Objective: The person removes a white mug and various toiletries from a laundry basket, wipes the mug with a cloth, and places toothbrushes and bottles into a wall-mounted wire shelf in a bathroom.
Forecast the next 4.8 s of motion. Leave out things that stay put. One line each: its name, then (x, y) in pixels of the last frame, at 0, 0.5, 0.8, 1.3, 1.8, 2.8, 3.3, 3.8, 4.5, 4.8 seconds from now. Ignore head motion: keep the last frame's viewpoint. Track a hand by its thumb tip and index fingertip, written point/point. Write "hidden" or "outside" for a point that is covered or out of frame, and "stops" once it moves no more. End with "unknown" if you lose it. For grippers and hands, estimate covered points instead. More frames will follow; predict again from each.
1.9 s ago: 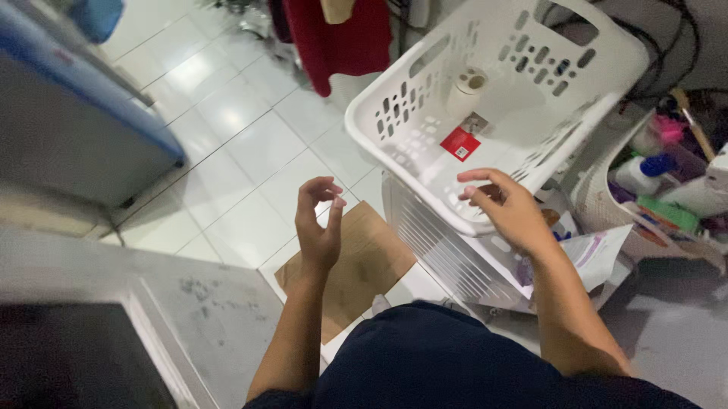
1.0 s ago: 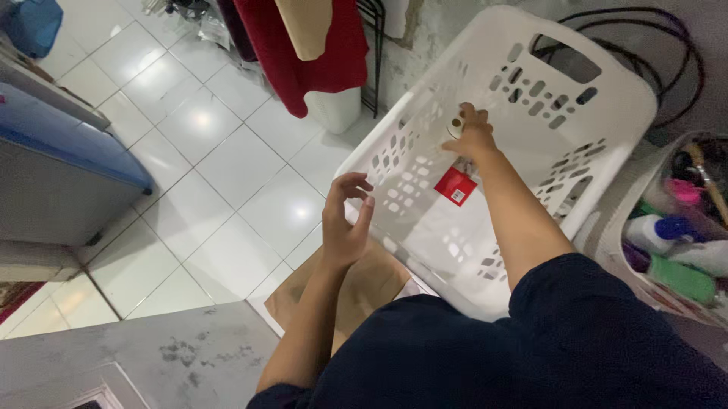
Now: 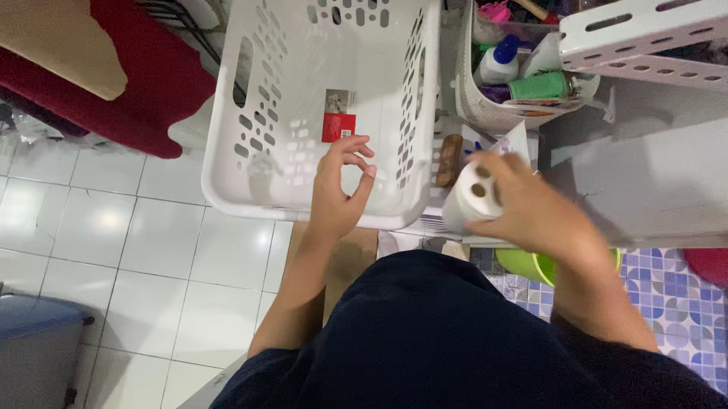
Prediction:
white toothbrush holder: (473, 197) (461, 193) (451, 184) (437, 171) stops
brown cloth: hidden (522, 241) (522, 241) (522, 241) (500, 194) (443, 151) (375, 129) (416, 137) (431, 188) (430, 162)
left hand: (370, 170)/(364, 143) (317, 169)/(311, 149) (307, 169)/(301, 149) (320, 172)/(315, 153) (319, 167)/(314, 145) (335, 149)/(332, 127) (350, 146)/(348, 123) (339, 146)/(338, 142) (335, 140)/(332, 143) (333, 141)/(331, 144)
right hand: (469, 230)/(476, 164) (440, 208)/(475, 172) (441, 190)/(463, 160) (439, 225)/(455, 182) (483, 198)/(494, 184) (472, 146)/(452, 129) (382, 150)/(365, 123) (406, 142)/(389, 135) (411, 146)/(404, 142) (414, 137)/(409, 132)

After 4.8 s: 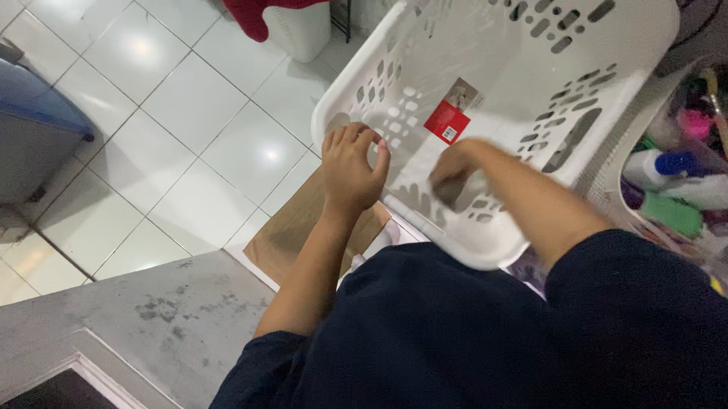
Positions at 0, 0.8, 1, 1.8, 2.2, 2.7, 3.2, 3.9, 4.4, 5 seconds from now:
brown cloth: (450, 186) (441, 91) (424, 108) (434, 186) (527, 348) (543, 321) (664, 370) stops
dark gray cloth: (420, 262) (420, 262) (420, 262) (420, 262) (420, 262) (420, 262) (420, 262) (420, 262) (420, 262) (465, 289)
left hand: (383, 141)/(378, 142) (374, 154)/(372, 152) (375, 160)/(374, 159) (353, 159)/(353, 145) (488, 382)/(504, 389) outside outside outside (521, 385)/(519, 377) (503, 358)/(497, 352)
right hand: (443, 154)/(440, 147) (428, 118)/(432, 111) (418, 133)/(413, 111) (457, 226)/(462, 203) (550, 381)/(559, 367) outside/(570, 397) outside outside outside outside

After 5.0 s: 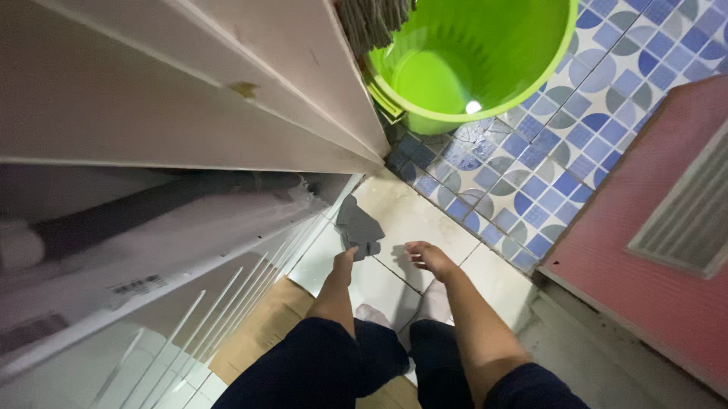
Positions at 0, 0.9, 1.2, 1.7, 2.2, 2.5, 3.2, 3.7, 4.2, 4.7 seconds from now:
dark gray cloth: (357, 228) (401, 249) (270, 216) (13, 148) hidden hidden hidden hidden hidden hidden
left hand: (357, 253)/(354, 258) outside outside unknown
right hand: (410, 245)/(404, 245) outside/(367, 390) unknown

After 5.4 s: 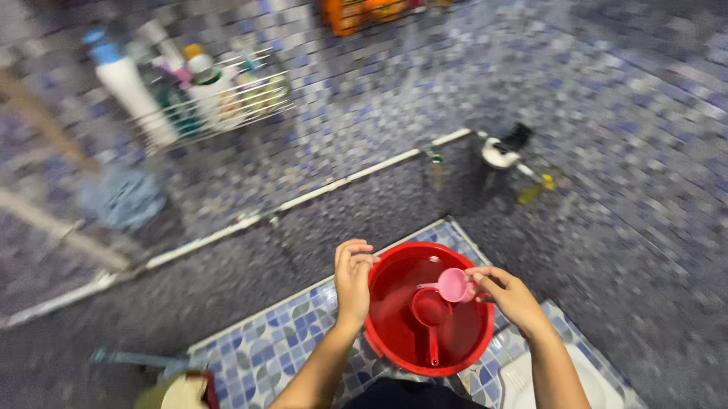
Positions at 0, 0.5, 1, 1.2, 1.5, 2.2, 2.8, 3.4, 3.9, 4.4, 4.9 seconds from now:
large red bucket with dippers: (429, 309) (429, 309) (429, 309) (429, 309) (429, 309) (429, 309) (429, 309) (429, 309) (414, 287) (411, 294) (406, 287)
left hand: (365, 259)/(368, 251) (286, 323)/(282, 312) (274, 364)/(268, 351) (289, 343)/(285, 331) (363, 277)/(361, 266) (504, 239)/(508, 231) (448, 275)/(451, 271) (398, 330)/(392, 335) (378, 303)/(370, 316) (377, 295)/(379, 296) (376, 289)/(381, 285)
right hand: (480, 275)/(467, 274) (390, 249)/(381, 253) (370, 272)/(359, 277) (387, 263)/(376, 268) (472, 243)/(458, 243) (613, 273)/(596, 270) (530, 282)/(519, 284) (462, 315)/(464, 323) (453, 290)/(466, 288) (448, 290)/(459, 285) (446, 286)/(457, 280)

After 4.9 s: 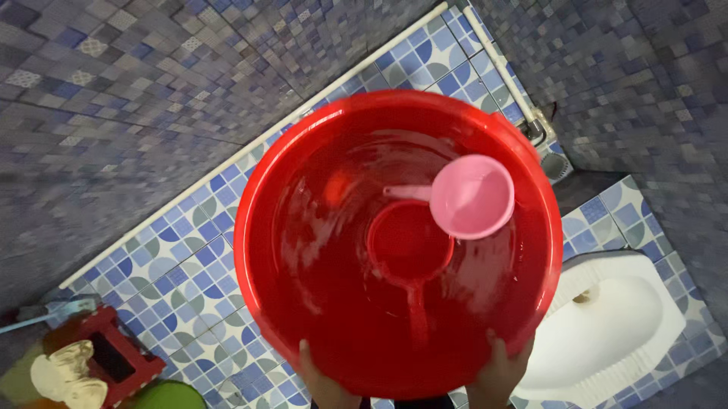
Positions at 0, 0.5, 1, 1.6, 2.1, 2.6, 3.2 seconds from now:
large red bucket with dippers: (398, 244) (434, 196) (441, 164) (471, 159) stops
left hand: (307, 338)/(327, 306) (334, 318)/(320, 302) (336, 303)/(319, 291) outside outside unknown
right hand: (491, 334)/(524, 311) (530, 317)/(566, 294) (543, 287)/(581, 268) outside outside unknown

